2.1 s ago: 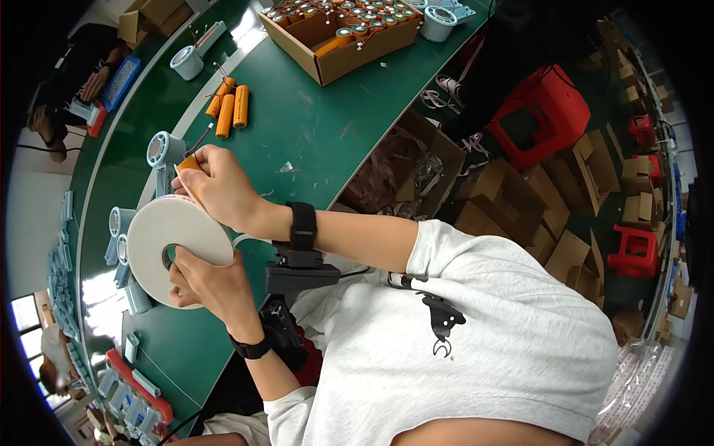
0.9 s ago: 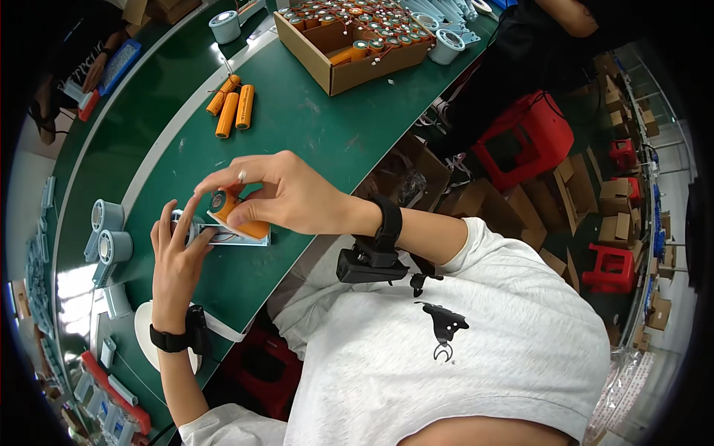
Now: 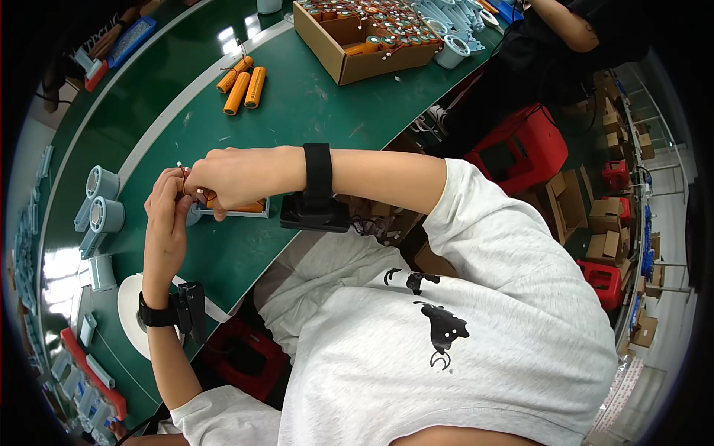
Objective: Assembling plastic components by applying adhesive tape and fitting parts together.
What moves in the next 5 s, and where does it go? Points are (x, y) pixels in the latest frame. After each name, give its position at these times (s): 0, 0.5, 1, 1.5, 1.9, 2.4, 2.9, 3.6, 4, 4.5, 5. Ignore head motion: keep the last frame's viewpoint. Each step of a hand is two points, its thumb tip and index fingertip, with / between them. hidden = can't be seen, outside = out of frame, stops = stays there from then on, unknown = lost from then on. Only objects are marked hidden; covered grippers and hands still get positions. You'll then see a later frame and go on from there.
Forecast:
white adhesive tape roll: (145, 317) (145, 317) (145, 317) (145, 317) (145, 320) (146, 325) (115, 288) (162, 251) (202, 281) (146, 328) (163, 338)
orange battery with wires: (236, 205) (245, 200) (232, 207) (235, 179) (152, 86) (220, 29) stops
orange battery with wires: (255, 87) (255, 87) (255, 87) (255, 87) (256, 79) (281, 193) (248, 261) (220, 163) (221, 101) (138, 228) (327, 201)
light blue fan housing: (214, 207) (209, 205) (212, 208) (213, 180) (143, 97) (202, 42) stops
light blue fan housing: hidden hidden hidden hidden hidden hidden hidden (145, 165) (145, 165) (144, 184) (259, 226)
left hand: (184, 196)/(186, 190) (187, 196)/(186, 190) (186, 199)/(186, 188) (172, 213)/(175, 181) (130, 122)/(123, 111) (188, 333)/(152, 319) (161, 276)/(107, 284) (216, 240)/(159, 248) (236, 294)/(188, 286) (146, 323)/(120, 306) (246, 239)/(241, 205)
right hand: (219, 208)/(212, 196) (244, 218)/(238, 205) (228, 209)/(211, 209) (219, 182)/(210, 166) (244, 101)/(250, 90) (264, 229)/(263, 223) (241, 290)/(244, 268) (204, 138)/(197, 144) (229, 76)/(218, 77) (147, 235)/(158, 235) (324, 220)/(302, 201)

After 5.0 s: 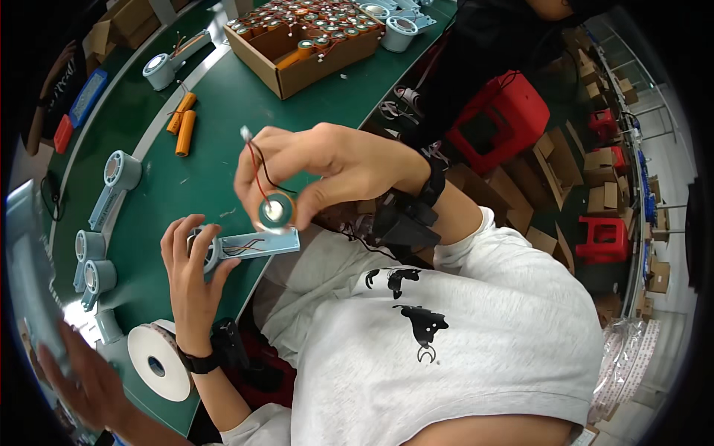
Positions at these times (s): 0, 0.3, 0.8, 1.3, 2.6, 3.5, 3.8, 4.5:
white adhesive tape roll: (160, 361) (160, 361) (160, 361) (160, 361) (161, 364) (162, 298) (135, 306) (122, 337)
orange battery with wires: (279, 210) (271, 222) (271, 240) (273, 238) hidden (178, 64) stops
orange battery with wires: (185, 133) (185, 133) (185, 133) (185, 133) (185, 133) (228, 257) (240, 252) (249, 232)
light blue fan housing: (238, 246) (247, 245) (242, 251) (241, 250) (153, 73) (178, 55) stops
left hand: (231, 261)/(218, 230) (228, 258)/(228, 242) (232, 260)/(229, 255) (218, 258)/(215, 262) (195, 364)/(166, 367) (221, 301)/(161, 299) (181, 294)/(131, 295) (132, 323)/(112, 323)
right hand: (285, 229)/(260, 214) (274, 238)/(260, 219) (279, 248)/(270, 242) (281, 244)/(274, 236) (157, 72)/(162, 65) (216, 297)/(191, 252) (223, 286)/(225, 269) (244, 252)/(224, 210)

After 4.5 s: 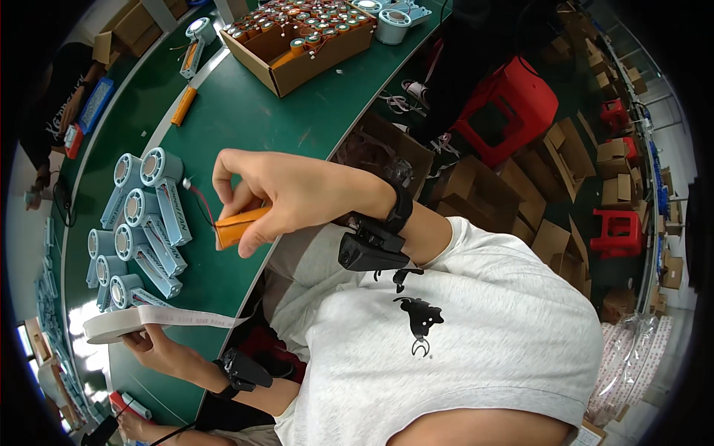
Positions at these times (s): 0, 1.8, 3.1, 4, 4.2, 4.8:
white adhesive tape roll: (132, 326) (154, 348) stops
orange battery with wires: (244, 225) (228, 247) (219, 186) (212, 200) (218, 199) (182, 129)
light blue fan housing: (167, 191) (183, 226) (200, 204) (192, 194) (196, 191) (118, 96)
left hand: (142, 313)/(123, 314) (163, 334)/(145, 322) (184, 210)/(185, 201) (187, 226)/(182, 188) (186, 227)/(183, 188) (122, 313)/(93, 304)
right hand: (239, 243)/(222, 205) (264, 248)/(247, 239) (223, 204)/(213, 203) (217, 207)/(208, 206) (220, 204)/(206, 202) (123, 110)/(130, 114)

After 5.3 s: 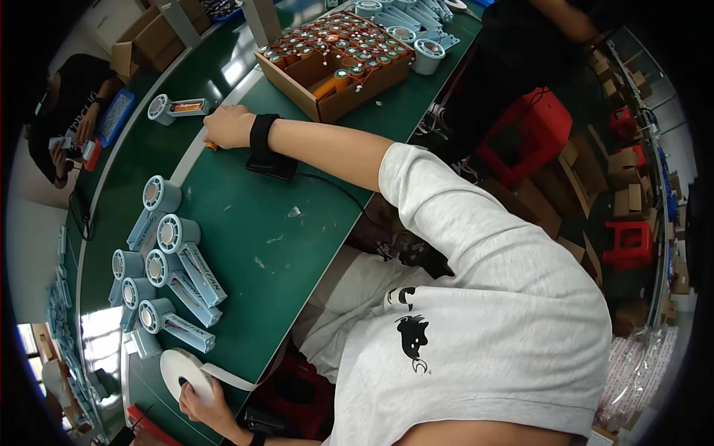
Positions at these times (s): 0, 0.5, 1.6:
white adhesive tape roll: (186, 378) (199, 341) (189, 320)
orange battery with wires: (213, 142) (319, 284) (301, 297)
left hand: (208, 384)/(179, 387) (257, 322)/(194, 321) (241, 295)/(181, 306)
right hand: (212, 140)/(218, 131) (270, 273)/(223, 195) (234, 287)/(219, 258)

